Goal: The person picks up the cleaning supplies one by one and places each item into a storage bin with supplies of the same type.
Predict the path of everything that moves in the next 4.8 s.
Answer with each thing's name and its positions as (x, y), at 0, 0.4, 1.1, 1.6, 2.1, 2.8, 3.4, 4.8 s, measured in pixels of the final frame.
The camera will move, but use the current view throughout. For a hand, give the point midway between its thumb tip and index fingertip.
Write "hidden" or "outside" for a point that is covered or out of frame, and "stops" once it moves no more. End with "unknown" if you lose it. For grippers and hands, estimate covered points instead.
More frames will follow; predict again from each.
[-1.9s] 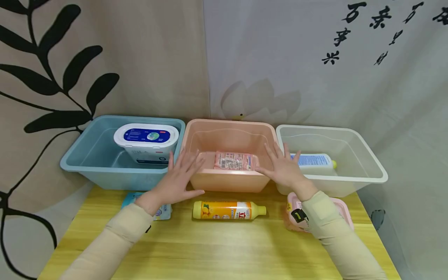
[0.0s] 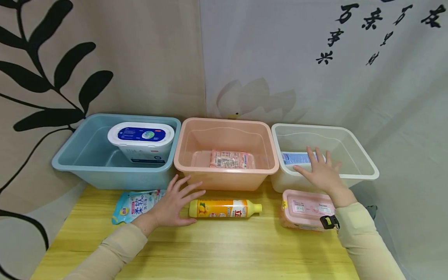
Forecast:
yellow dish soap bottle: (225, 209) (225, 209) (225, 209) (225, 209) (225, 209) (225, 208) (225, 208) (242, 183)
left hand: (198, 206) (201, 207) (202, 208) (205, 209) (206, 211) (206, 209) (205, 211) (215, 189)
right hand: (297, 156) (309, 157) (342, 157) (350, 161) (348, 162) unknown

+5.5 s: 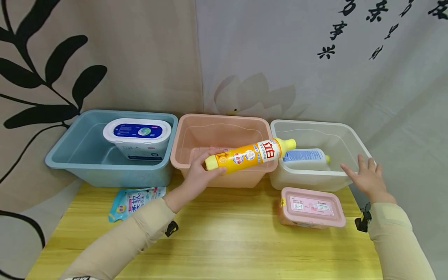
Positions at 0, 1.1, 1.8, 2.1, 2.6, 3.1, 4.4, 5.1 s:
yellow dish soap bottle: (249, 156) (280, 135) (291, 134) (299, 136) (301, 143) (299, 141) (301, 142) (303, 143)
left hand: (221, 160) (257, 133) (275, 127) (287, 127) (293, 133) (296, 136) (291, 130) (284, 126)

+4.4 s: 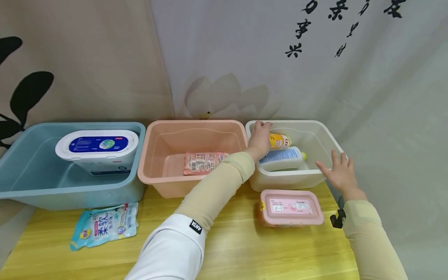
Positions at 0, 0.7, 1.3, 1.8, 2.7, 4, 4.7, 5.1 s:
left hand: (265, 131) (258, 127) (255, 128) (239, 129) (215, 132) (186, 144) (169, 149) (152, 169)

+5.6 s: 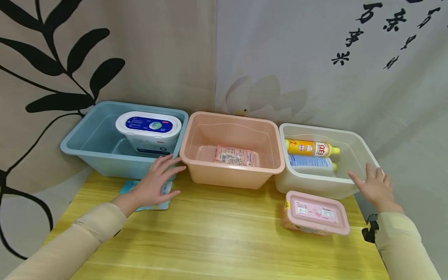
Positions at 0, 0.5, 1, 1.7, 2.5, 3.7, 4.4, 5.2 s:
light blue detergent pouch: (146, 195) (146, 195) (146, 195) (146, 195) (146, 195) (148, 187) (153, 190) (157, 187)
left hand: (180, 179) (164, 192) (152, 193) (144, 195) (143, 197) (150, 197) (163, 204) (168, 201)

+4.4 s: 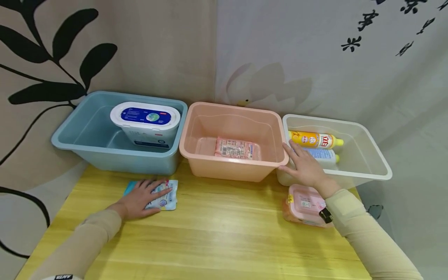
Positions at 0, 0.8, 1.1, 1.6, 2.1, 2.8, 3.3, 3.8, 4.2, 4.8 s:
light blue detergent pouch: (152, 194) (156, 193) (160, 194) (163, 193) (167, 189) (171, 183) (172, 182) (173, 176) (177, 168) (189, 158)
left hand: (163, 199) (168, 197) (171, 198) (175, 199) (179, 195) (184, 188) (185, 187) (187, 182) (191, 175) (202, 164)

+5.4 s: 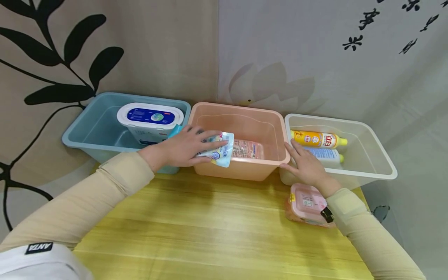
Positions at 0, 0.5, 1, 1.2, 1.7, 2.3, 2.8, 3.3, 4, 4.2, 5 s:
light blue detergent pouch: (202, 145) (210, 139) (220, 134) (223, 132) (227, 133) (229, 138) (228, 140) (224, 153) stops
left hand: (215, 152) (222, 144) (233, 138) (236, 136) (239, 137) (240, 142) (239, 145) (240, 140) (225, 136) (220, 134) (179, 128)

